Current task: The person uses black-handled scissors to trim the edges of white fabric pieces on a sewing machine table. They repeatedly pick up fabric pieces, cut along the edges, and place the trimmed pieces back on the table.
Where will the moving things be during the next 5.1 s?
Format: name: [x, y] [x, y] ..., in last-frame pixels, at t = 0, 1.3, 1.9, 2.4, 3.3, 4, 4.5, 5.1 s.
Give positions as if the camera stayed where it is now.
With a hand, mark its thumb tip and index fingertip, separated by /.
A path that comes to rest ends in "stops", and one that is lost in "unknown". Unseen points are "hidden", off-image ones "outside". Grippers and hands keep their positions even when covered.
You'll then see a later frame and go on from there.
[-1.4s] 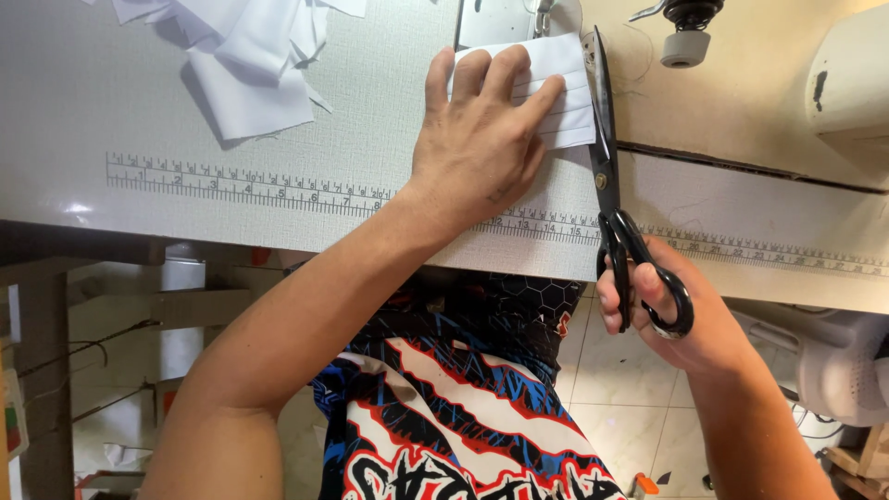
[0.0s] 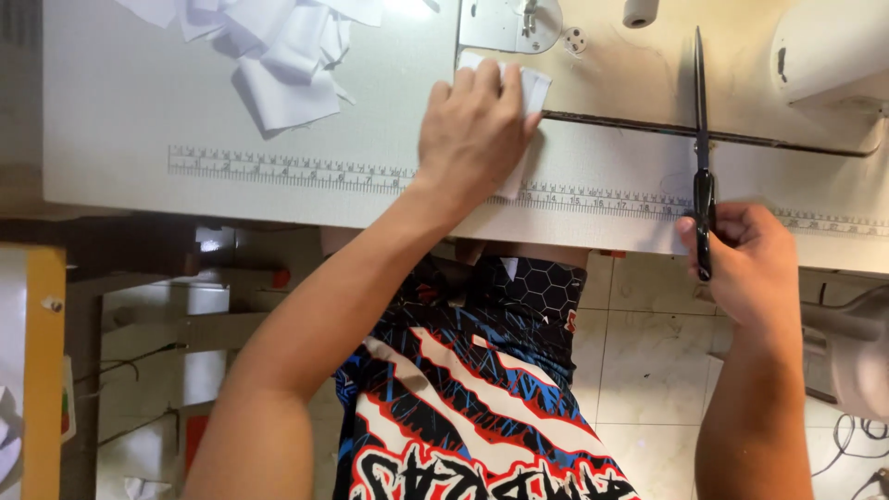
black-handled tailor's scissors: [702, 161] [706, 161] [709, 157] [711, 155] [709, 158] [710, 132] [729, 59] [729, 62]
pleated white fabric piece: [511, 118] [542, 72] [544, 68] [543, 66] [541, 65] [544, 64] [558, 67] [558, 72]
left hand: [543, 116]/[510, 78] [602, 122]/[575, 69] [603, 126]/[574, 67] [596, 126]/[576, 62] [600, 116]/[573, 58] [598, 121]/[578, 54] [527, 164]/[546, 120] [531, 160]/[532, 119]
right hand: [683, 221]/[703, 224] [691, 219]/[708, 220] [697, 221]/[712, 219] [706, 220]/[721, 218] [699, 216]/[713, 217] [701, 204]/[717, 192] [718, 130]/[745, 89] [526, 133]/[534, 91]

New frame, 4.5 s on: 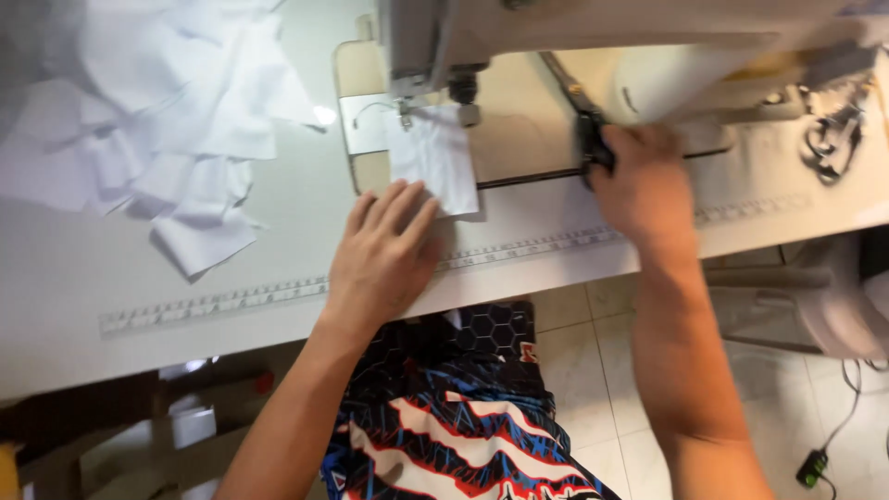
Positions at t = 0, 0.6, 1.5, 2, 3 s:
pleated white fabric piece: [433, 158] [436, 160] [428, 155] [429, 154] [418, 121]
left hand: [435, 242]/[436, 203] [436, 239]/[425, 204] [430, 235]/[418, 200] [430, 236]/[418, 193] [429, 214]/[401, 157]
right hand: [593, 167]/[603, 129] [427, 214]/[423, 178] [431, 212]/[420, 178] [433, 212]/[420, 177] [435, 180]/[424, 146]

